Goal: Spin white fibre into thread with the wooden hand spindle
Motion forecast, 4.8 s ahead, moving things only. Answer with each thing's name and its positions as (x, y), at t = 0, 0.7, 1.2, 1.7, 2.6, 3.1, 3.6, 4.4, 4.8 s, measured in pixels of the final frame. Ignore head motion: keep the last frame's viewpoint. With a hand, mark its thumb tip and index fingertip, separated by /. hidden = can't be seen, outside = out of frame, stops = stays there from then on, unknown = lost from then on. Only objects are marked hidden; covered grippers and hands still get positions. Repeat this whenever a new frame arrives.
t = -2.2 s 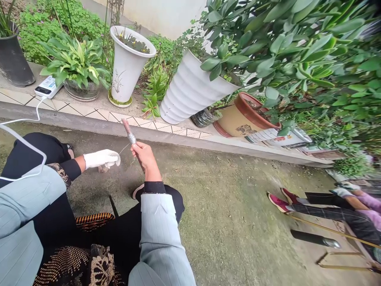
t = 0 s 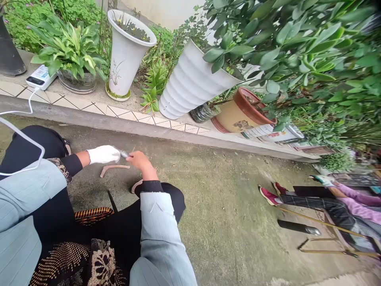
wooden spindle wound with thread: (124, 155) (130, 144) (126, 140) (116, 129) (98, 148) (95, 160) (97, 162) (103, 167) (103, 167)
left hand: (120, 160)/(116, 163) (125, 135)/(127, 141) (113, 123)/(120, 129) (94, 116)/(104, 123) (92, 139)/(91, 143) (96, 161)/(94, 162) unknown
right hand: (127, 162)/(128, 164) (125, 148)/(125, 142) (132, 158)/(132, 148) (114, 167)/(108, 164) (132, 161)/(131, 165) (125, 166)/(124, 167) (125, 166)/(125, 167) (124, 153)/(121, 154) (126, 142)/(122, 141)

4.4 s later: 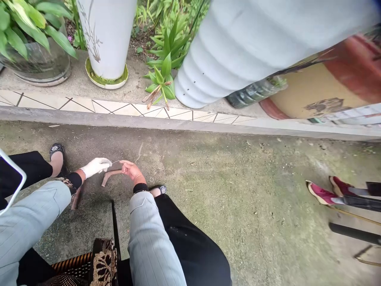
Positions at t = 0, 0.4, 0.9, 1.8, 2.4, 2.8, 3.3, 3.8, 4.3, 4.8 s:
left hand: (110, 167)/(111, 166) (104, 163)/(103, 161) (104, 168)/(105, 169) (104, 167)/(106, 160) (104, 168)/(110, 163) (103, 174)/(112, 164) (105, 171)/(111, 169) (103, 166)/(104, 163) (107, 170)/(105, 169) (106, 178)/(108, 175)
right hand: (124, 162)/(121, 162) (120, 157)/(115, 154) (107, 175)/(98, 168) (108, 164)/(109, 165) (107, 165)/(109, 170) (106, 170)/(110, 177) (104, 172)/(108, 177) (101, 176)/(105, 170) (107, 170)/(108, 166) (109, 167)/(110, 170)

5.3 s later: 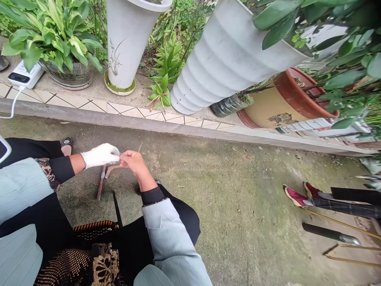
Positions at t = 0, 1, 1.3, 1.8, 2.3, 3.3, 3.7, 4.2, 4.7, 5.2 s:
right hand: (119, 156)/(121, 158) (119, 164)/(119, 165) (117, 163)/(119, 163) (121, 160)/(121, 161) (121, 154)/(120, 155) (117, 159)/(115, 158) (119, 158)/(116, 158) (121, 157)/(118, 157) (120, 157)/(117, 158) (118, 158)/(117, 160)

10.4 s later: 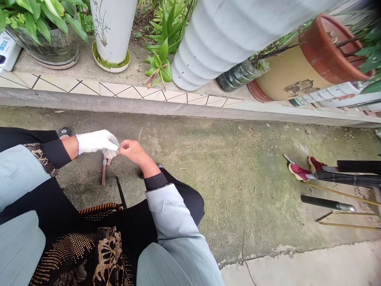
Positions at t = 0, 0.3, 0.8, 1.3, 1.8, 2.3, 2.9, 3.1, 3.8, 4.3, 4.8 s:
left hand: (119, 150)/(118, 151) (121, 147)/(117, 151) (120, 147)/(118, 148) (119, 144)/(118, 144) (121, 146)/(121, 144) (118, 143)/(121, 143) (118, 152)/(120, 153) (118, 155)/(118, 156) (123, 142)/(122, 139) (123, 141)/(122, 140) (119, 141)/(121, 140)
right hand: (121, 151)/(121, 151) (121, 150)/(121, 150) (121, 147)/(120, 148) (120, 144)/(121, 145) (121, 144)/(122, 145) (121, 146)/(123, 147) (121, 155)/(124, 157) (120, 157)/(122, 159) (122, 143)/(123, 145) stops

